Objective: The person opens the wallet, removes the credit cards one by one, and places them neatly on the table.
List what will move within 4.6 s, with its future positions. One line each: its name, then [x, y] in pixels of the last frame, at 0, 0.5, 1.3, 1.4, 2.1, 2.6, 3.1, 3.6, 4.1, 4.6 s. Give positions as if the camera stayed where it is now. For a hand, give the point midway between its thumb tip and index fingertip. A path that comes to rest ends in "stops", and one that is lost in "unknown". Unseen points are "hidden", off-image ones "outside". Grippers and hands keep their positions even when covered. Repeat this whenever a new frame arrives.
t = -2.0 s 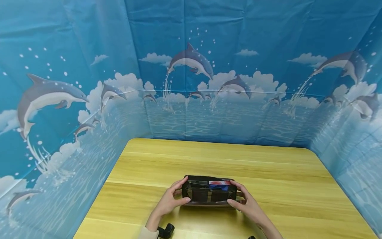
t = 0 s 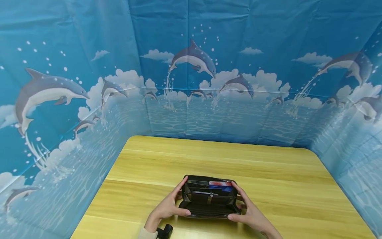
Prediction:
right hand: [236, 196] [236, 196] [224, 184] [221, 183] [218, 190] [214, 182] stops

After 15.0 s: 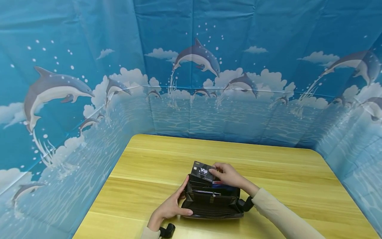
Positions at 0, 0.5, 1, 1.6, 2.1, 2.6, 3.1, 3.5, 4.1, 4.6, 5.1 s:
black VIP card: [204, 171] [207, 166] [216, 162] [233, 164] [241, 173] [247, 181] [249, 184] stops
right hand: [217, 173] [220, 167] [229, 161] [246, 163] [253, 171] [259, 180] [261, 184] [263, 186] stops

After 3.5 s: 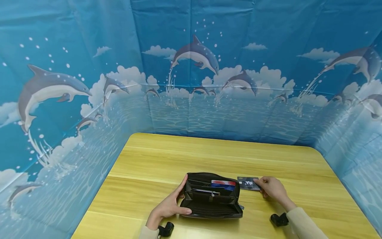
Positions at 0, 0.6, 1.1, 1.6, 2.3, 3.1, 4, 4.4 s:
right hand: [262, 184] [263, 185] [263, 185] [263, 186] [263, 186] [264, 184] [229, 181] [228, 182]

